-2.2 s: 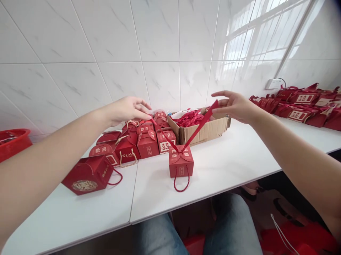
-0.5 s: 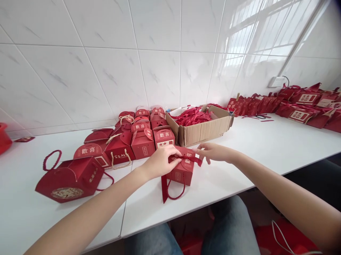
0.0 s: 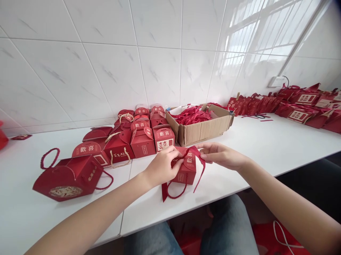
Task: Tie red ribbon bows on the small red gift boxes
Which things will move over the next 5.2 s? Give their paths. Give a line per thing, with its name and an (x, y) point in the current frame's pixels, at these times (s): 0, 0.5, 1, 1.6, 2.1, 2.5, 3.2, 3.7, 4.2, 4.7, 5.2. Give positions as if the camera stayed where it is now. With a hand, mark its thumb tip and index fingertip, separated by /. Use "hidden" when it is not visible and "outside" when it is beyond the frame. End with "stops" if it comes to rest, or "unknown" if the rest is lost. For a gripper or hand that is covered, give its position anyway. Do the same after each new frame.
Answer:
small red gift box with red cord handle: (184, 168) (183, 170) (183, 170) (183, 170) (183, 170) (183, 170) (183, 170) (183, 170) (183, 170) (180, 173) (181, 175)
red satin ribbon: (190, 152) (188, 151) (185, 151) (181, 150) (181, 150) (182, 149) (180, 151) (180, 152) (181, 153) (178, 152) (181, 154)
left hand: (182, 159)/(183, 162) (187, 145)/(184, 149) (182, 146)/(180, 146) (175, 157)/(170, 151) (193, 141)/(194, 134) (174, 132)/(164, 116) (182, 156)/(180, 150) (181, 155)/(180, 154) (178, 154)/(180, 155) (177, 155)/(175, 152) (179, 157)/(180, 158)
right hand: (201, 157)/(192, 152) (191, 154)/(187, 149) (186, 157)/(183, 156) (184, 153)/(181, 151) (181, 154)/(185, 160) (182, 152)/(180, 155) (183, 154)/(187, 146) (184, 153)/(183, 153) (184, 155)/(182, 157) (181, 155)/(179, 160) (183, 165)/(179, 159)

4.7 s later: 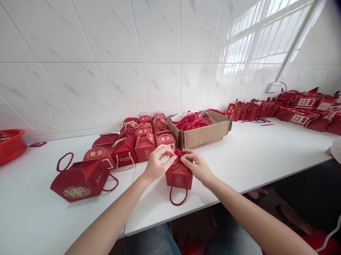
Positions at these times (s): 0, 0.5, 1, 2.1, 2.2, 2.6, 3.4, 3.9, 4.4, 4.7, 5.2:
red satin ribbon: (178, 154) (181, 156) (182, 155) (179, 159) (178, 160) (179, 159) (180, 161) (182, 158) (183, 160) (182, 161) (181, 164)
left hand: (177, 157)/(175, 155) (179, 159)/(180, 161) (179, 158)/(179, 160) (177, 154)/(174, 158) (176, 153)/(173, 157) (176, 158)/(176, 159) (179, 161)/(178, 161) (180, 157)/(176, 161) (182, 160)/(176, 160) (182, 163)/(175, 160) (178, 158)/(172, 161)
right hand: (181, 157)/(179, 162) (182, 166)/(180, 162) (194, 159)/(188, 159) (178, 160)/(178, 152) (178, 161)/(176, 154) (180, 160)/(179, 156) (182, 161)/(182, 159) (186, 153)/(184, 158) (184, 157)/(188, 159) (182, 156)/(188, 161) (179, 163)/(191, 163)

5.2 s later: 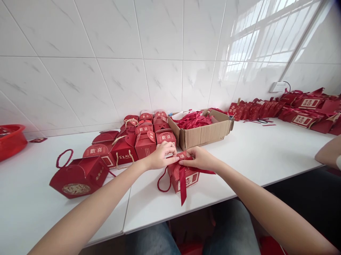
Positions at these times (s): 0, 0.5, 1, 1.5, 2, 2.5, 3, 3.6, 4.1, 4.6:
left hand: (178, 158)/(173, 161) (182, 155)/(170, 161) (186, 157)/(172, 160) (186, 159)/(173, 163) (185, 162)/(177, 165) (179, 156)/(174, 162) (180, 159)/(172, 164) (180, 158)/(170, 163) stops
right hand: (179, 162)/(192, 162) (185, 157)/(191, 162) (184, 155)/(191, 160) (183, 156)/(193, 161) (187, 153)/(194, 162) (189, 159)/(194, 164) (189, 162)/(193, 164) (188, 158)/(191, 158) (182, 158)/(187, 159) (181, 158)/(185, 148)

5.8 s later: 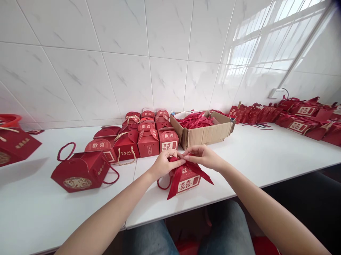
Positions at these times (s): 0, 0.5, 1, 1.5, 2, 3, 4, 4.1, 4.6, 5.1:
small red gift box with red cord handle: (185, 176) (185, 177) (183, 175) (183, 176) (183, 176) (199, 179) (256, 124) stops
red satin ribbon: (183, 161) (183, 162) (182, 160) (186, 161) (186, 163) (197, 168) (259, 120) stops
left hand: (186, 161)/(176, 164) (184, 158)/(177, 162) (181, 156)/(175, 162) (187, 160)/(182, 163) (186, 161)/(182, 163) (174, 149)/(175, 150) (183, 161)/(178, 156) (181, 159)/(175, 154) (167, 181)/(163, 175) (163, 173)/(162, 168)
right hand: (185, 157)/(184, 157) (183, 162)/(183, 166) (185, 160)/(183, 160) (189, 154)/(186, 153) (192, 157)/(191, 157) (202, 193)/(203, 159) (243, 164)/(255, 162) (244, 165)/(256, 162) stops

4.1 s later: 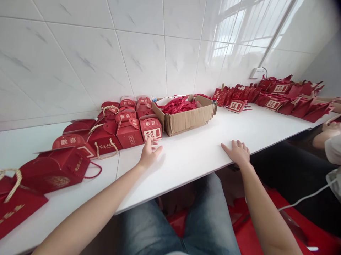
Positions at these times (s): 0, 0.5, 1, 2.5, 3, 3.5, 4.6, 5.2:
red gift box with gold rope handles: (16, 205) (16, 205) (16, 205) hidden hidden hidden (155, 147) (158, 153)
left hand: (163, 146)/(158, 142) (149, 168)/(146, 164) (146, 162)/(144, 158) unknown

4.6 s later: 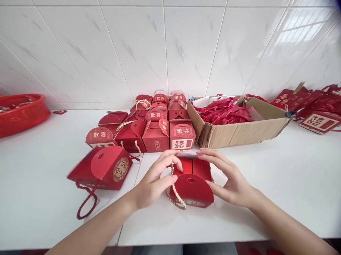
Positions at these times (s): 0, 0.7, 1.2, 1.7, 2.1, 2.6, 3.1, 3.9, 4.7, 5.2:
red gift box with gold rope handles: (192, 184) (195, 197) (196, 203) (195, 187) (193, 179) (191, 175) (192, 179) (191, 184) (192, 190) (190, 191)
left hand: (176, 177)/(181, 174) (194, 245)/(203, 170) (184, 245)/(184, 172) (192, 219)/(177, 172) (191, 201)/(180, 164) (191, 198)/(183, 155) (192, 209)/(186, 160) (191, 213)/(175, 160) (185, 229)/(184, 175) (171, 178)/(189, 171)
right hand: (204, 184)/(198, 160) (209, 237)/(192, 176) (222, 247)/(224, 189) (218, 203)/(226, 188) (217, 193)/(218, 177) (215, 189)/(215, 172) (214, 200)/(217, 172) (217, 205)/(214, 157) (221, 230)/(204, 163) (213, 210)/(195, 167)

